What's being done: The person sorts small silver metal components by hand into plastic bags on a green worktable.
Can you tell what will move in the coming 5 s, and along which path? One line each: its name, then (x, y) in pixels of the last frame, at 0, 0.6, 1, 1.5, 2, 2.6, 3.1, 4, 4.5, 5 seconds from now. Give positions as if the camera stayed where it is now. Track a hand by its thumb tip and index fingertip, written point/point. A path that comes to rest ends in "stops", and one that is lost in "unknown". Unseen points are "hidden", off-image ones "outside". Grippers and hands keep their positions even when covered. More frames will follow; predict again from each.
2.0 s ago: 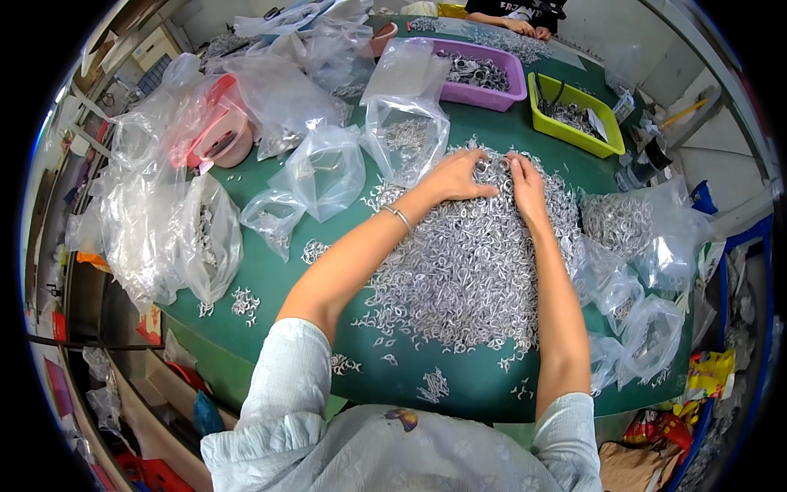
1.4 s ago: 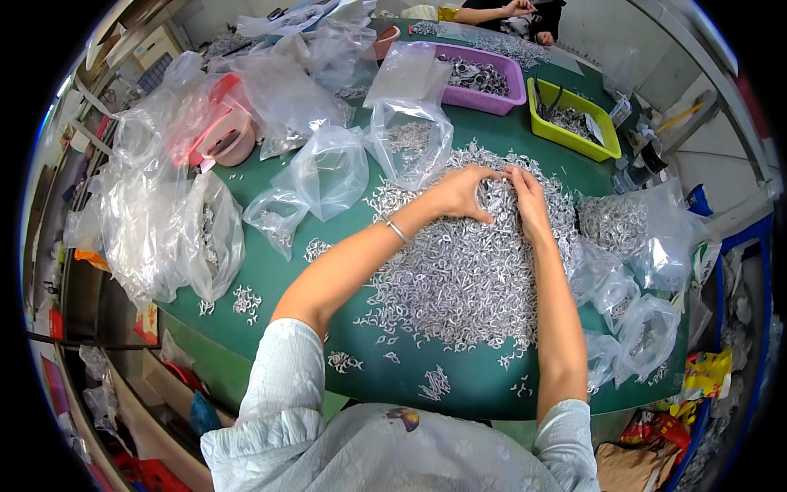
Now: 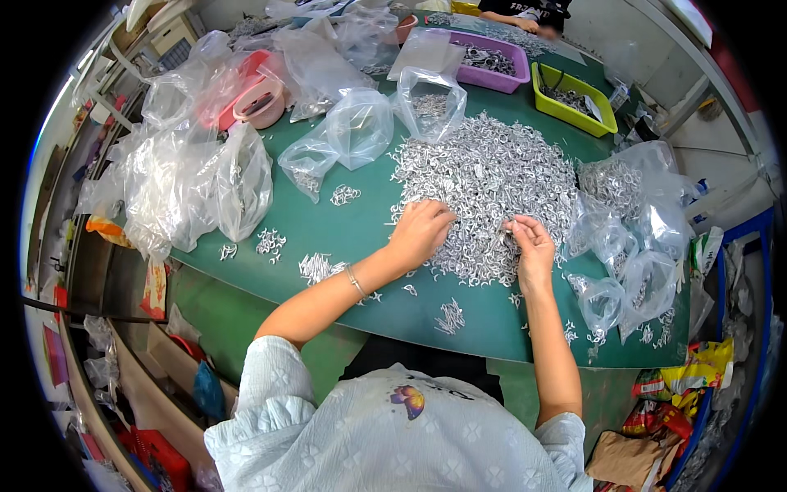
small bunch of silver metal components: (509, 229) (512, 252) (486, 273) (620, 328) (665, 295) (654, 277) hidden hidden hidden hidden
left hand: (448, 229)/(456, 218) (447, 223)/(455, 219) (483, 250)/(493, 242) (475, 199)/(483, 181) (471, 196)/(480, 175) (468, 195)/(478, 176) (473, 215)/(487, 195) (428, 250)/(447, 239) (453, 252)/(471, 233) (441, 251)/(459, 239)
right hand: (514, 225)/(515, 215) (520, 244)/(514, 232) (489, 255)/(478, 255) (622, 323)/(616, 312) (663, 297)/(665, 296) (657, 283)/(656, 274) (691, 277)/(693, 265) (488, 273)/(485, 259) (517, 148)/(521, 136) (557, 145)/(554, 144)

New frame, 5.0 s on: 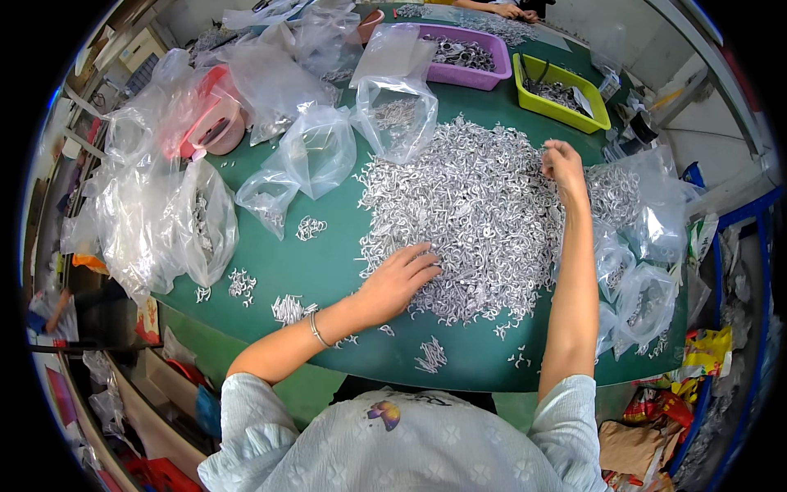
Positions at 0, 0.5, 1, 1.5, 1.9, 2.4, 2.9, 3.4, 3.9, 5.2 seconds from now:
small bunch of silver metal components: (546, 156) (528, 176) (534, 178) (531, 216) (586, 288) (663, 331) (645, 309) hidden hidden hidden
left hand: (417, 282)/(437, 269) (405, 288)/(426, 274) (402, 283)/(414, 273) (409, 284)/(421, 273) (401, 280)/(412, 273) (397, 281)/(408, 273) (396, 278)/(409, 269) (432, 242)/(445, 215) (441, 271)/(458, 246) (448, 295)/(469, 279)
right hand: (543, 149)/(540, 147) (522, 173)/(532, 177) (525, 172)/(533, 181) (539, 201)/(532, 210) (603, 279)/(593, 272) (661, 328)/(666, 322) (641, 312)/(649, 303) (679, 321)/(684, 311) (532, 323)/(537, 303) (646, 343)/(652, 336)

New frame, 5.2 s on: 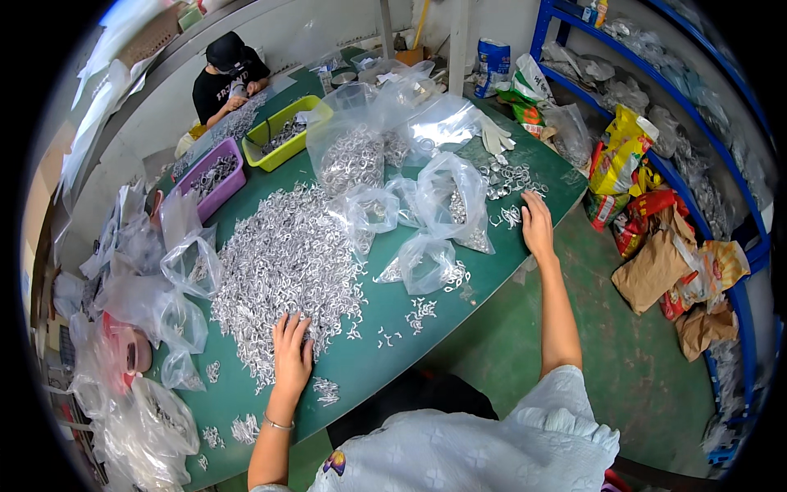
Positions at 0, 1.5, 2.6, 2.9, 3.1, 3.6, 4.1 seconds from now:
small bunch of silver metal components: hidden hidden hidden hidden (308, 294) (316, 323) (366, 242)
left hand: (309, 342)/(307, 320) (300, 340)/(305, 322) (250, 331)/(242, 322) (252, 333)/(241, 321) (263, 343)/(253, 328) (309, 336)/(304, 320) (313, 355)/(307, 340)
right hand: (524, 208)/(524, 197) (378, 319)/(366, 303) (327, 284)/(320, 277) (304, 302)/(303, 291) (308, 299)/(308, 293) (310, 311)/(310, 317) (362, 238)/(362, 236)

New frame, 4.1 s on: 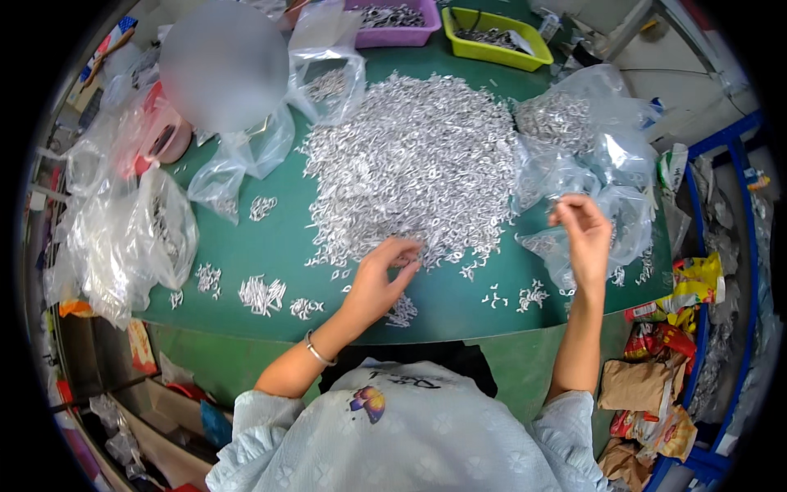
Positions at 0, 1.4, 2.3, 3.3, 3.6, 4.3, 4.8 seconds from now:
handful of silver metal components: hidden (378, 214) (363, 183) (363, 167) (341, 174) (364, 243) (368, 267)
left hand: (416, 266)/(420, 246) (405, 233)/(409, 221) (368, 196)/(371, 182) (376, 169)/(360, 164) (340, 164)/(344, 162) (379, 256)/(377, 244) (367, 251)/(377, 243)
right hand: (558, 204)/(557, 202) (466, 233)/(466, 225) (397, 219)/(395, 203) (423, 172)/(426, 160) (444, 172)/(437, 169) (412, 204)/(404, 228) (396, 221)/(384, 233)

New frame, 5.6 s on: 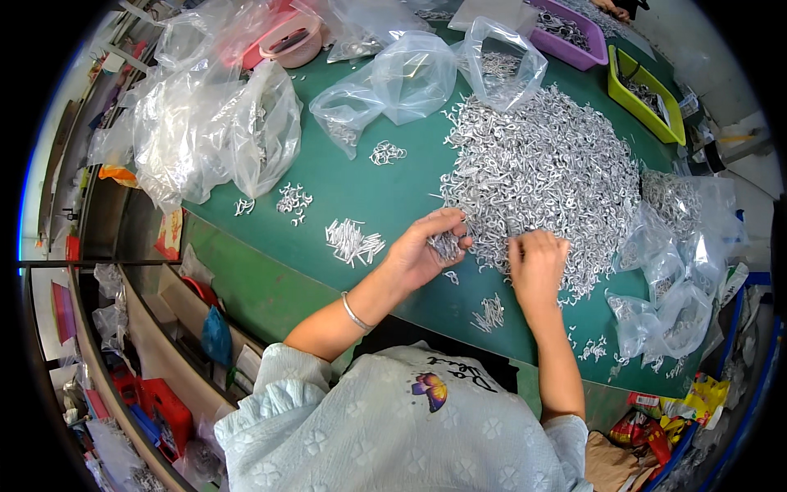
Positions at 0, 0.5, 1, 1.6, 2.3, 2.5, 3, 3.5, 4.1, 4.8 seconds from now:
handful of silver metal components: (445, 245) (470, 185) (480, 172) (421, 208) (248, 113) hidden hidden hidden hidden hidden
handful of silver metal components: hidden hidden hidden hidden hidden hidden hidden (449, 192) (457, 207) (446, 162)
left hand: (455, 218)/(464, 212) (483, 192)/(480, 176) (503, 188)/(503, 183) (428, 180)/(442, 180) (241, 107)/(243, 104) (355, 156)/(344, 129) (462, 216)/(467, 200) (458, 205)/(463, 188) (466, 214)/(465, 207) (464, 169)/(460, 167)
right hand: (512, 240)/(521, 244) (565, 228)/(566, 233) (566, 220)/(560, 228) (528, 226)/(522, 216) (512, 247)/(513, 234) (485, 234)/(489, 204) (528, 220)/(532, 208) (476, 196)/(481, 186) (494, 175)/(496, 165) (513, 164)/(513, 153)

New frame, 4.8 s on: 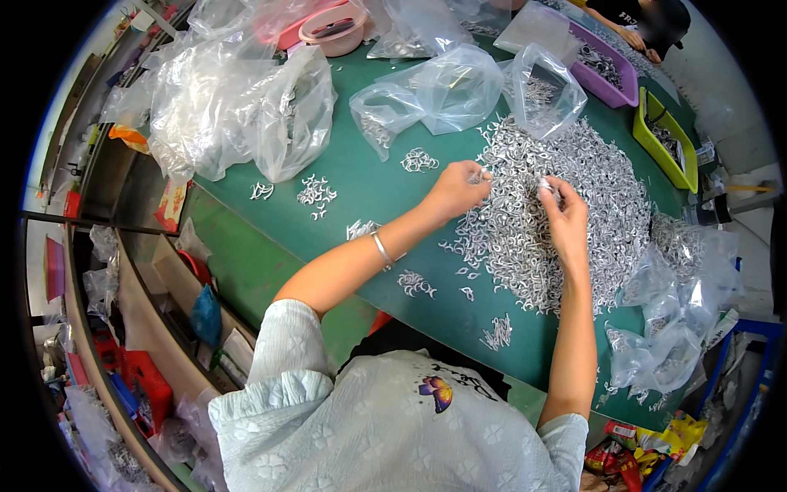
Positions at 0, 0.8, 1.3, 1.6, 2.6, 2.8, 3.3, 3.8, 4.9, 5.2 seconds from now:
handful of silver metal components: (476, 178) (515, 226) (500, 235) (409, 167) hidden hidden hidden hidden hidden hidden
left hand: (493, 189)/(488, 185) (523, 205)/(527, 208) (498, 203)/(511, 215) (393, 146)/(403, 144) (512, 136)/(507, 122) (527, 143)/(514, 128) (545, 181)/(531, 131) (546, 191)/(538, 143) (503, 270)/(528, 271) (488, 254)/(508, 252)
right hand: (540, 191)/(541, 181) (581, 220)/(571, 209) (495, 238)/(504, 211) (523, 251)/(520, 235) (575, 175)/(585, 164) (568, 156)/(570, 152) (556, 156)/(560, 147) (558, 158)/(560, 152) (553, 280)/(557, 269) (567, 295)/(574, 286)

